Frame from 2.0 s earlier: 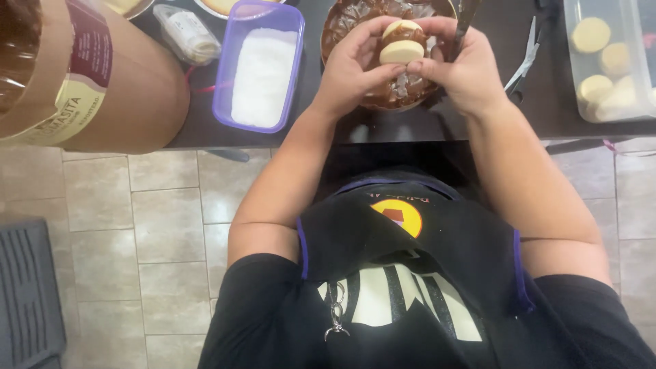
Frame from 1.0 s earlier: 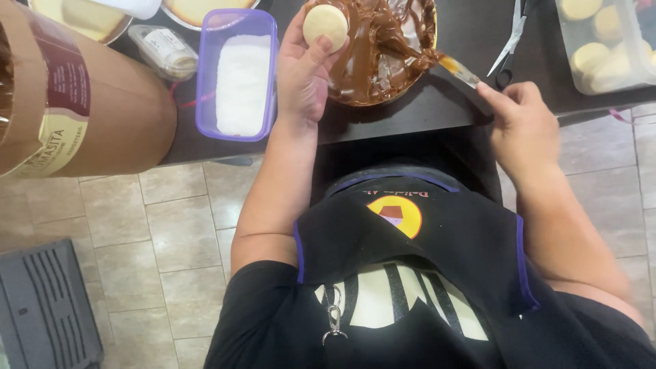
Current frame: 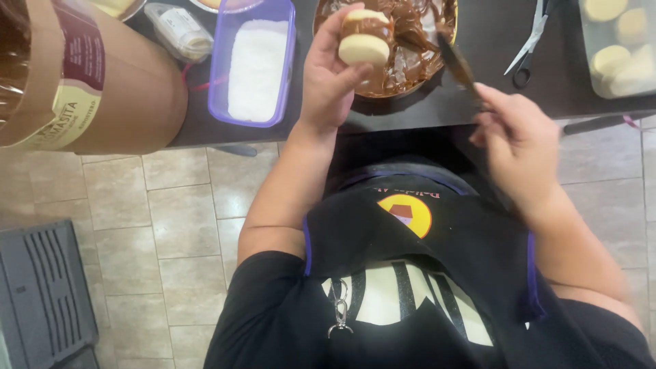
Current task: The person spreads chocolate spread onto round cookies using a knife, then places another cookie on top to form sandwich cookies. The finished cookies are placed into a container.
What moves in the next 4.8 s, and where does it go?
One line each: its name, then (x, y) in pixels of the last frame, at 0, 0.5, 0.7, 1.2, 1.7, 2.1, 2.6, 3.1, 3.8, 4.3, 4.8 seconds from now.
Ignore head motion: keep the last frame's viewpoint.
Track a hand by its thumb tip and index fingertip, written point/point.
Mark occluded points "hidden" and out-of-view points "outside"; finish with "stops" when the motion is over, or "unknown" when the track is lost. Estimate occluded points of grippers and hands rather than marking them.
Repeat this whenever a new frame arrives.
metal table knife: (461, 70) (429, 66) (427, 59) (438, 65) (443, 66) (442, 67) (443, 62) (445, 51) (434, 55) stops
chocolate-filled sandwich cookie: (365, 39) (378, 45) (379, 40) (384, 42) (386, 43) (385, 49) (388, 47) (385, 31) (378, 32) (376, 34) (372, 33)
left hand: (370, 67)/(357, 11) (389, 65)/(376, 24) (387, 58)/(378, 18) (399, 64)/(382, 20) (399, 66)/(384, 21) (407, 66)/(379, 22) (407, 65)/(382, 25) (401, 44)/(376, 12) (390, 43)/(374, 12) (393, 43)/(372, 13) (389, 54)/(329, 21)
right hand: (494, 119)/(477, 91) (461, 105)/(448, 79) (469, 107)/(450, 76) (465, 100)/(454, 75) (470, 100)/(458, 75) (468, 99)/(454, 77) (467, 92)/(452, 72) (465, 78)/(453, 56) (455, 85)/(443, 56) (456, 86)/(442, 58) (450, 83)/(434, 55)

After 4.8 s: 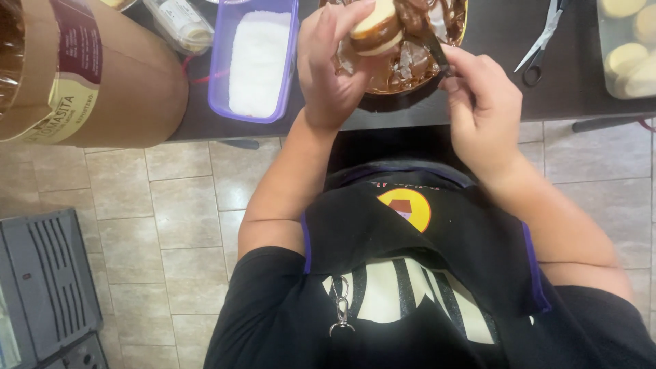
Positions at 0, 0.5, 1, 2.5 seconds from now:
metal table knife: (436, 49) (428, 47) (473, 18) (500, 7)
chocolate-filled sandwich cookie: (375, 28) (328, 23) (254, 64) (269, 68)
left hand: (392, 49)/(329, 15) (346, 37)/(289, 8) (242, 78)/(245, 59) (255, 80)/(261, 77)
right hand: (455, 81)/(440, 51) (448, 79)/(441, 58) (475, 57)/(484, 31) (500, 32)/outside

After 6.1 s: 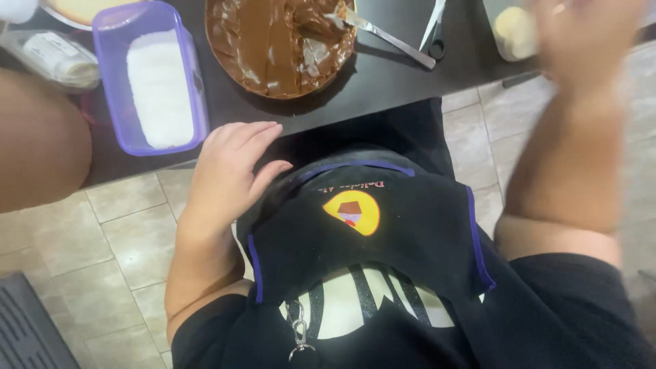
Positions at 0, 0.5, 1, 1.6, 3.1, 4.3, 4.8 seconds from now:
metal table knife: (387, 38) (387, 38) (387, 38) (387, 38) (321, 14) (299, 108) (337, 46)
round pale cookie: hidden hidden hidden (408, 0) (313, 138) (263, 112) (228, 121)
clear plastic cookie tub: (523, 23) hidden hidden outside hidden hidden hidden
left hand: (290, 163)/(281, 129) (313, 173)/(308, 139) (345, 161)/(345, 117) (383, 134)/(386, 112) (318, 157)/(306, 120) (268, 135)/(250, 91) (233, 150)/(216, 102)

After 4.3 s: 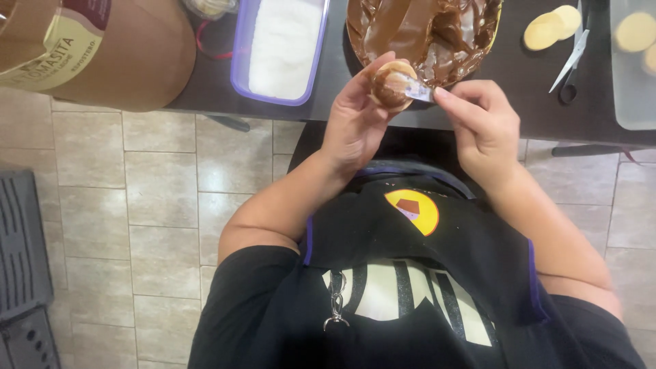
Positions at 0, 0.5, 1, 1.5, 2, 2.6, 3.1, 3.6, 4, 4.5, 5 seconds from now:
metal table knife: (422, 93) (472, 49) (443, 49) (419, 49) (421, 69) (415, 103) (432, 117) (451, 78) (446, 82) (439, 84) (465, 55)
round pale cookie: (394, 84) (354, 82) (376, 108) (380, 112) (368, 102) (375, 99) (362, 89) (362, 99) (364, 104) (369, 80) (376, 60)
left hand: (389, 108)/(390, 60) (348, 111)/(348, 60) (374, 122)/(372, 90) (378, 128)/(377, 96) (368, 116)/(366, 83) (363, 120)/(373, 70) (349, 113)/(355, 63) (344, 123)/(355, 75) (347, 119)/(364, 78) (365, 100)/(367, 58) (361, 82)/(365, 41)
right hand: (455, 104)/(437, 94) (513, 74)/(501, 54) unknown

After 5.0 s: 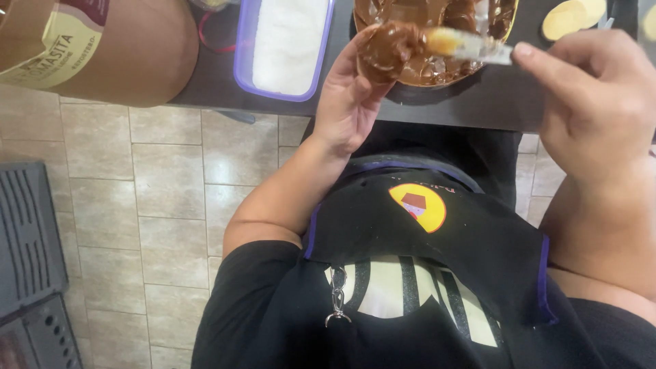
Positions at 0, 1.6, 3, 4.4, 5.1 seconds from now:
metal table knife: (480, 49) hidden (550, 19) (498, 52) (531, 64)
round pale cookie: (385, 53) (419, 16) (439, 37) (401, 23) (413, 29)
round pale cookie: (563, 21) (554, 30) (484, 19) (398, 40) (407, 59)
left hand: (369, 77)/(374, 33) (415, 47)/outside (438, 67)/(427, 18) (405, 52)/(394, 16) (422, 77)/(403, 17)
right hand: (558, 58)/(521, 45) (568, 29)/(575, 24) (482, 41)/(503, 11) (527, 90)/(516, 64) (549, 105)/(543, 80)

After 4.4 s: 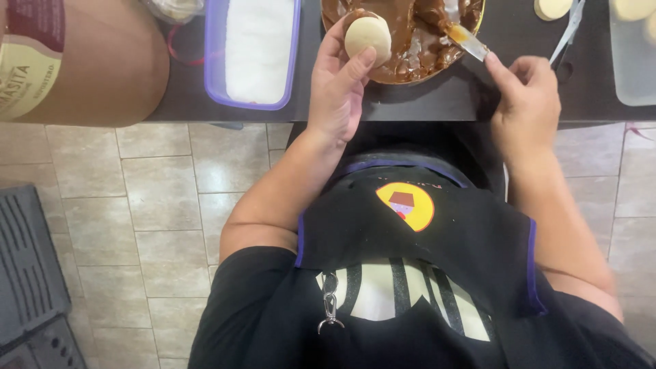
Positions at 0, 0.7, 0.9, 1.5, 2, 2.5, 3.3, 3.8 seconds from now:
metal table knife: (472, 44) (503, 55) (457, 69) (442, 73) (449, 81) (442, 75) (452, 65) (452, 59)
round pale cookie: (367, 25) (380, 30) (378, 49) (389, 48) (399, 59) (400, 33) (396, 42) (389, 43)
round pale cookie: (368, 41) (380, 59) (378, 82) (398, 75) (401, 90) (396, 67) stops
left hand: (374, 54)/(360, 17) (393, 77)/(369, 18) (391, 98)/(375, 31) (404, 74)/(389, 31) (401, 99)/(390, 50) (406, 63)/(396, 20) (405, 80)/(387, 30) (404, 71)/(378, 26)
right hand: (504, 80)/(490, 55) (524, 95)/(516, 70) (491, 112)/(478, 84) (488, 117)/(471, 90) (474, 113)/(459, 88) (477, 110)/(465, 82) (473, 100)/(459, 69) (476, 94)/(467, 66)

